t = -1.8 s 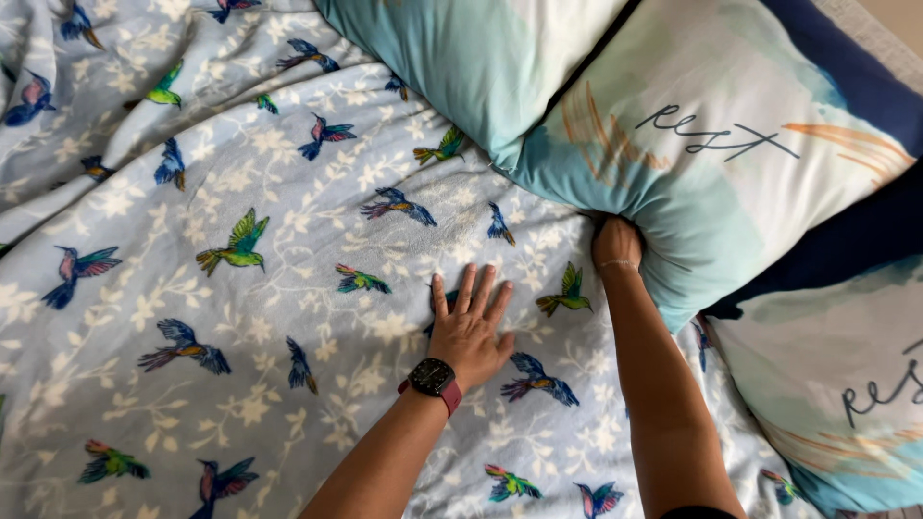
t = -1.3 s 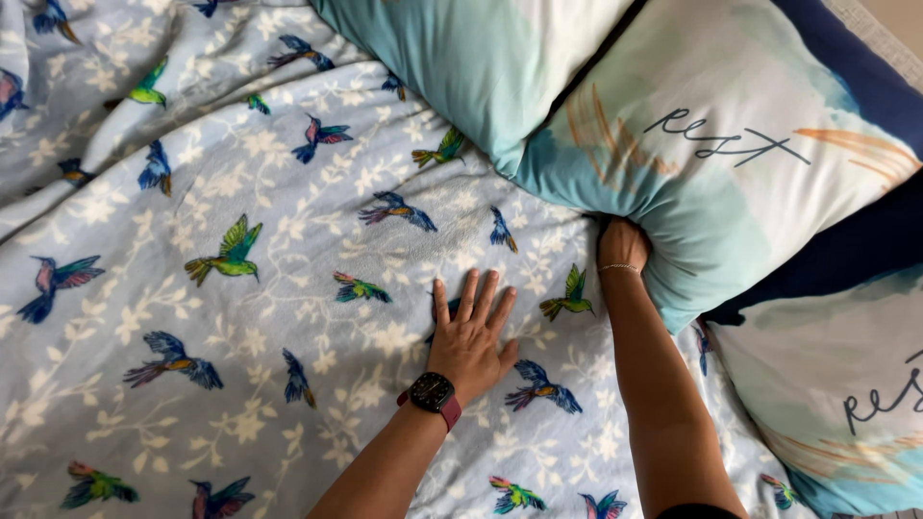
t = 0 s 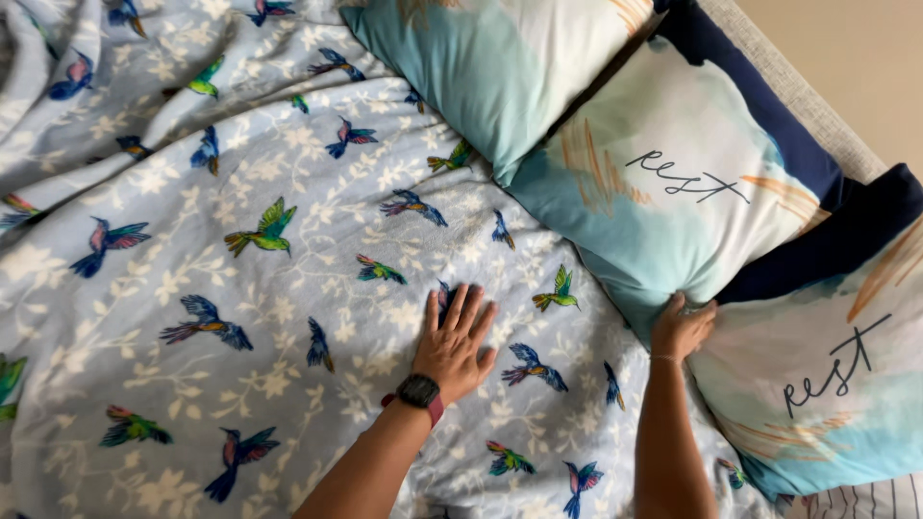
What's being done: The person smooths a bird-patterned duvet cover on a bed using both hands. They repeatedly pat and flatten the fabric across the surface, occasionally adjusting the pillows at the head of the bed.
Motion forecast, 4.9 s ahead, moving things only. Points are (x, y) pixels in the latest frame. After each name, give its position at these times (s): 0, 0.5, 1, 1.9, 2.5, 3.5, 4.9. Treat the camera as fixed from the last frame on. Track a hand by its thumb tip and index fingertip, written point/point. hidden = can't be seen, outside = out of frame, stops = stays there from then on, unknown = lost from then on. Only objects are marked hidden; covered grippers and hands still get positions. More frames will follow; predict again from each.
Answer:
bird-patterned blanket: (317, 288) (294, 318) (285, 357) (298, 382) (216, 363) (230, 373) (285, 291)
left hand: (497, 349)/(497, 302) (468, 453)/(467, 395) outside outside (365, 440)/(347, 400) (367, 413)/(362, 377) (409, 334)/(394, 284)
right hand: (682, 293)/(716, 301) (482, 250)/(504, 220) (342, 388)/(357, 325) (528, 390)/(542, 351) (468, 237)/(503, 207) (435, 464)/(435, 399) (470, 221)/(492, 199)

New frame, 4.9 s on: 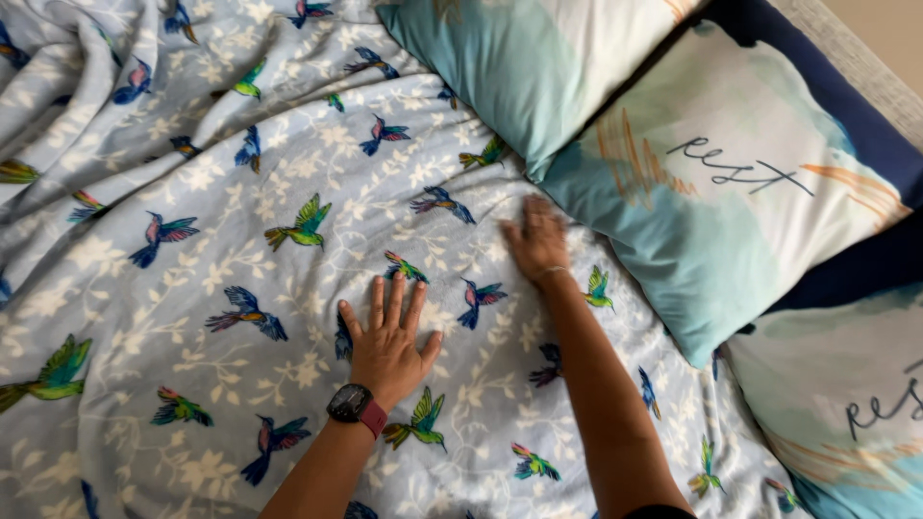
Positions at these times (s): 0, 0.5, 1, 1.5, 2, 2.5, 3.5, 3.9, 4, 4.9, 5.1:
bird-patterned blanket: (317, 288) (290, 293) (272, 311) (241, 344) (251, 355) (250, 385) (312, 386) (346, 372) (355, 383) (413, 333) (398, 330)
left hand: (436, 334)/(422, 284) (406, 355)/(386, 304) (403, 352)/(383, 300) (392, 364)/(373, 313) (242, 389)/(204, 359) (270, 370)/(237, 340) (398, 480)/(365, 415) (400, 478)/(367, 411) (400, 476)/(367, 410) outside/(476, 477) outside/(473, 482)
right hand: (500, 220)/(524, 198) (590, 232)/(606, 233) (592, 221)/(611, 232) (572, 282)/(616, 275) (345, 279)/(371, 234) (416, 357)/(401, 324) (421, 389)/(413, 352) (414, 507)/(404, 446) (461, 455)/(456, 401) (705, 338)/(719, 329) (715, 337)/(720, 327)

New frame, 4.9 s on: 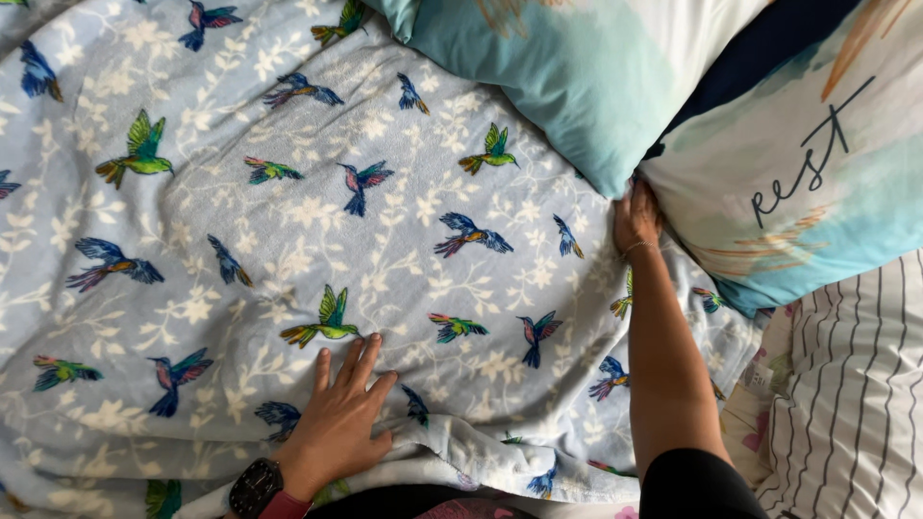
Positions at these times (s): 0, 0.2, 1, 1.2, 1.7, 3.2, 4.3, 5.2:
bird-patterned blanket: (303, 252) (297, 255) (330, 264) (333, 263) (341, 259) (389, 259) (383, 255) (375, 250)
teal and white "rest" pillow: (800, 159) (800, 159) (800, 159) (800, 159) (800, 159) (800, 159) (842, 156) (903, 211)
left hand: (394, 432)/(396, 374) (393, 432)/(395, 380) (393, 435)/(395, 380) (389, 438)/(393, 381) (396, 442)/(396, 392) (515, 511)/(495, 518) (491, 477)/(465, 468) (482, 478)/(466, 472)
right hand: (622, 187)/(640, 176) (637, 185)/(644, 174) (701, 272)/(702, 275) (728, 279)/(732, 287) (739, 266)/(754, 268) (758, 294)/(772, 291) (852, 241)/(916, 269) outside

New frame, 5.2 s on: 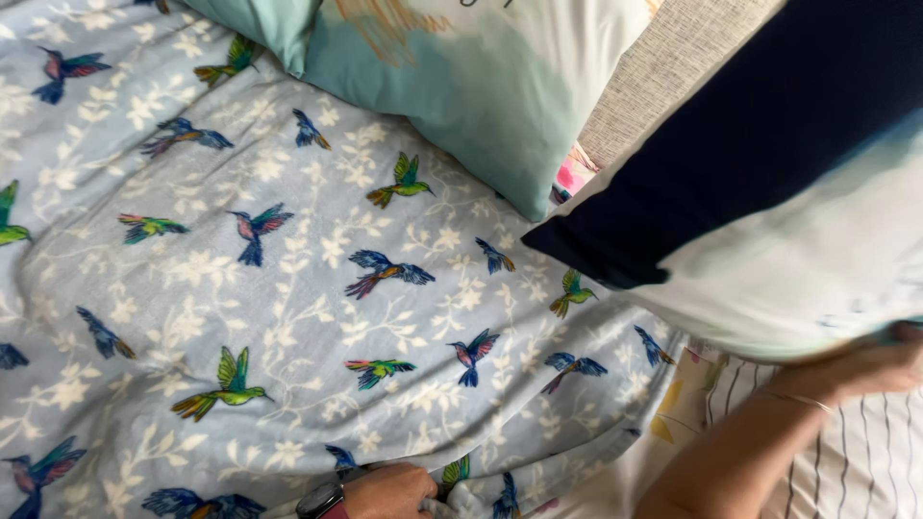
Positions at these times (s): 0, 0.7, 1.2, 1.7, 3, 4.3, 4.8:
bird-patterned blanket: (296, 288) (304, 295) (311, 300) (317, 305) (80, 392) (105, 357) (92, 371)
teal and white "rest" pillow: (793, 202) (722, 170) (485, 348) stops
right hand: outside/(922, 290) (570, 219)/(619, 187) (586, 287)/(614, 271) (673, 311)/(673, 312) (451, 381)/(455, 341) (410, 175)/(449, 150) (171, 361)/(157, 318)

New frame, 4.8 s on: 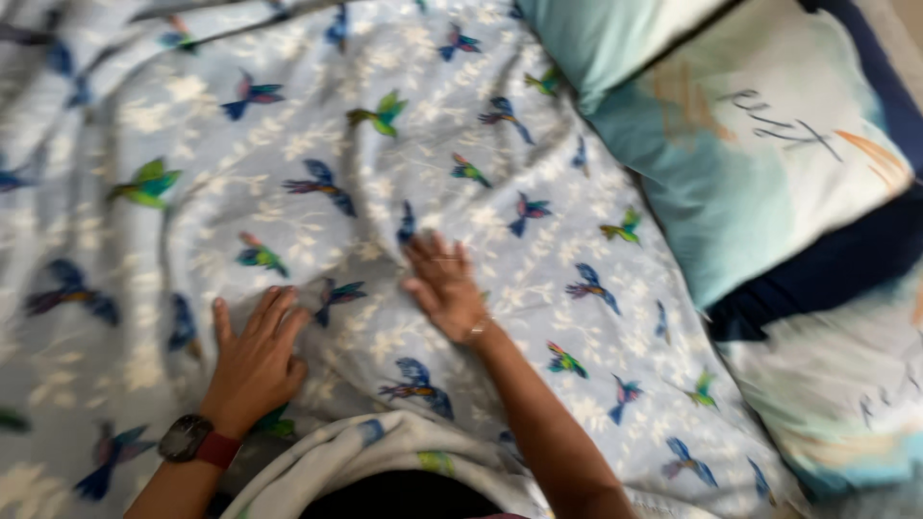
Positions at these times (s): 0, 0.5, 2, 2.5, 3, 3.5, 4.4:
bird-patterned blanket: (339, 259) (317, 226) (320, 248) (332, 257) (314, 265) (324, 262) (323, 265)
left hand: (295, 355)/(304, 318) outside (152, 421)/(88, 371) (310, 436)/(300, 432) (258, 468)/(224, 484) (233, 316)/(188, 310) (52, 224)/(36, 229)
right hand: (415, 284)/(415, 247) (455, 315)/(466, 267) (531, 264)/(548, 243) (521, 274)/(537, 268) (585, 258)/(593, 253) (582, 257)/(602, 232) (458, 318)/(472, 268)

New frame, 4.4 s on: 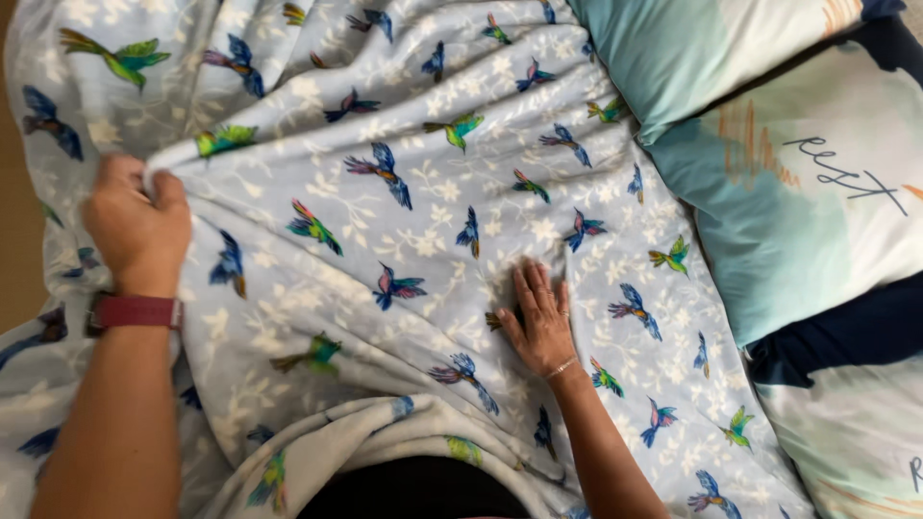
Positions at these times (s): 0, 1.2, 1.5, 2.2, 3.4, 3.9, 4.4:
bird-patterned blanket: (375, 252) (382, 250) (384, 225) (392, 207) (401, 183) (407, 202) (386, 225)
left hand: (164, 176)/(151, 178) (446, 314)/(456, 281) (363, 175)/(345, 136) (385, 113)/(376, 105) (522, 143)/(525, 123) (485, 131)/(487, 97) (444, 175)/(438, 134)
right hand: (501, 313)/(519, 268) (490, 347)/(510, 294) (585, 262)/(623, 244) (458, 214)/(496, 176) (577, 186)/(615, 177) (578, 180)/(617, 167) (577, 177)/(619, 168)

